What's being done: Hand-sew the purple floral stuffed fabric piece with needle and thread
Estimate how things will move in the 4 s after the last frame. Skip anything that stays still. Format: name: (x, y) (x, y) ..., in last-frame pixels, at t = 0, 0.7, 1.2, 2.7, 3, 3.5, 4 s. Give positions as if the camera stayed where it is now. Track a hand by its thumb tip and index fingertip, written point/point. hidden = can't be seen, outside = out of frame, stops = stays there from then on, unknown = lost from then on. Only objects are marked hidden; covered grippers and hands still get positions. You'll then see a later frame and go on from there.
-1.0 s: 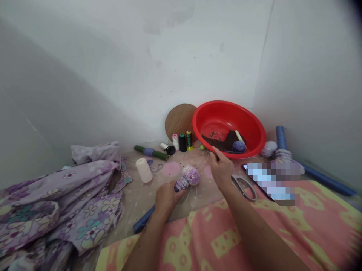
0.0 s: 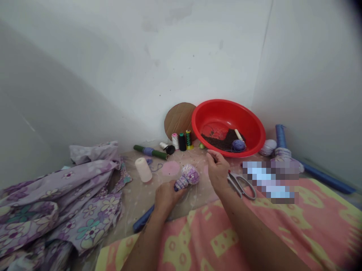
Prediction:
purple floral stuffed fabric piece on blue rod: (183, 181) (182, 182) (183, 181) (178, 177) stops
sewing needle with thread: (207, 152) (185, 173) (198, 159) (183, 175) (181, 179) (179, 182) (179, 183)
left hand: (185, 189)/(177, 186) (185, 189)/(177, 186) (185, 189)/(177, 185) (175, 184)/(172, 178) stops
right hand: (209, 155)/(207, 153) (187, 174)/(186, 177) (201, 161)/(198, 163) (187, 176)/(184, 179) (184, 181)/(179, 180) (184, 186)/(177, 182) (184, 186)/(178, 183)

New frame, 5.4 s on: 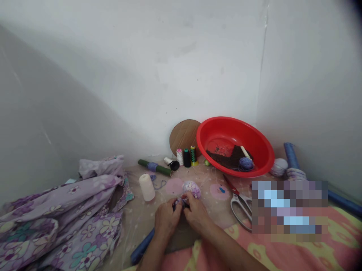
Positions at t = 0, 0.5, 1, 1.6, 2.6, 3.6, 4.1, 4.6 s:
sewing needle with thread: (183, 199) (186, 205) (185, 208) (191, 192) hidden (190, 197) (194, 189) (193, 187)
right hand: (187, 208)/(182, 199) (188, 206)/(187, 204) (188, 213)/(188, 218) (193, 194)/(192, 195) (183, 193)/(182, 197) (192, 198)/(187, 193) (198, 188)/(195, 190) (198, 189)/(194, 188)

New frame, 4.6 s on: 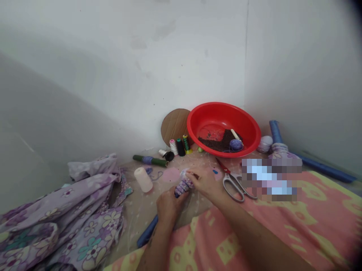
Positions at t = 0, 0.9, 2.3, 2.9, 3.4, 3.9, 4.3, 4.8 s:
sewing needle with thread: (187, 173) (201, 163) (191, 171) (199, 163) (183, 181) (182, 187) stops
left hand: (186, 192)/(177, 192) (186, 193)/(177, 191) (186, 192)/(178, 192) (186, 191)/(177, 190) (181, 190)/(174, 187) (176, 189)/(175, 186) stops
right hand: (191, 174)/(187, 174) (205, 165)/(201, 164) (194, 172)/(193, 173) (202, 166)/(200, 165) (185, 182)/(183, 184) (186, 190)/(181, 190) stops

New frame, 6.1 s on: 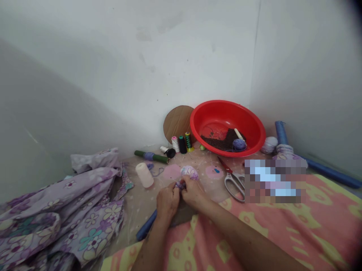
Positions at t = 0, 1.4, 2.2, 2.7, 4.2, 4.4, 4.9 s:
sewing needle with thread: (180, 184) hidden (184, 166) (210, 152) (182, 182) (185, 177) (190, 172)
left hand: (175, 188)/(177, 184) (180, 189)/(178, 189) (187, 190)/(179, 189) stops
right hand: (185, 189)/(182, 184) (179, 183)/(178, 183) (185, 166)/(183, 169) (211, 154)/(211, 153) (182, 184)/(183, 184) (187, 175)/(188, 178) (193, 171)/(191, 168)

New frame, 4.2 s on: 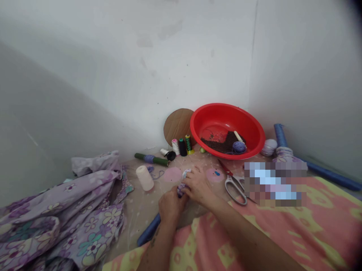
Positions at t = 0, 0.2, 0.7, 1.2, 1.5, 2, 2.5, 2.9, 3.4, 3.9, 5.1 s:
sewing needle with thread: (183, 185) (185, 180) (190, 175) (187, 177) (192, 172) (198, 166) (186, 181) (185, 187) stops
left hand: (186, 192)/(178, 191) (187, 192)/(178, 191) (187, 191)/(178, 190) (187, 191)/(179, 191) (187, 191)/(179, 189) (187, 192)/(178, 189) (184, 191)/(178, 186) (181, 190)/(176, 185) stops
right hand: (183, 187)/(184, 187) (188, 178)/(189, 181) (193, 174)/(191, 170) (188, 176)/(189, 179) (193, 171)/(194, 175) (201, 167)/(199, 166) (190, 182)/(186, 183) (189, 189)/(186, 189) (188, 191)/(185, 192) (189, 190)/(185, 191) (188, 190)/(188, 193)

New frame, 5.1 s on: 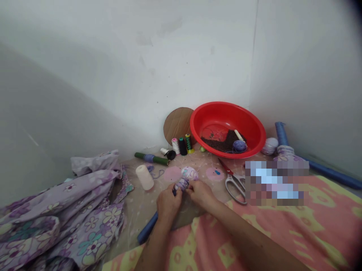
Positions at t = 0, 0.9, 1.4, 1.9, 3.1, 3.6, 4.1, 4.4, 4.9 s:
purple floral stuffed fabric piece on blue rod: (182, 184) (182, 184) (181, 185) (183, 186) (182, 190) (184, 191) (187, 186) stops
sewing needle with thread: (186, 189) (188, 180) (187, 191) (193, 184) hidden hidden (201, 157) (226, 150) (187, 181)
left hand: (179, 189)/(175, 184) (177, 188)/(178, 186) (182, 186)/(177, 187) (188, 190)/(177, 188) (181, 193)/(181, 191) (189, 193)/(182, 190) stops
right hand: (188, 190)/(189, 192) (190, 181)/(191, 184) (189, 195)/(187, 196) (196, 186)/(195, 189) (184, 187)/(181, 184) (183, 183)/(182, 183) (203, 158)/(201, 161) (225, 152)/(222, 152) (188, 183)/(187, 183)

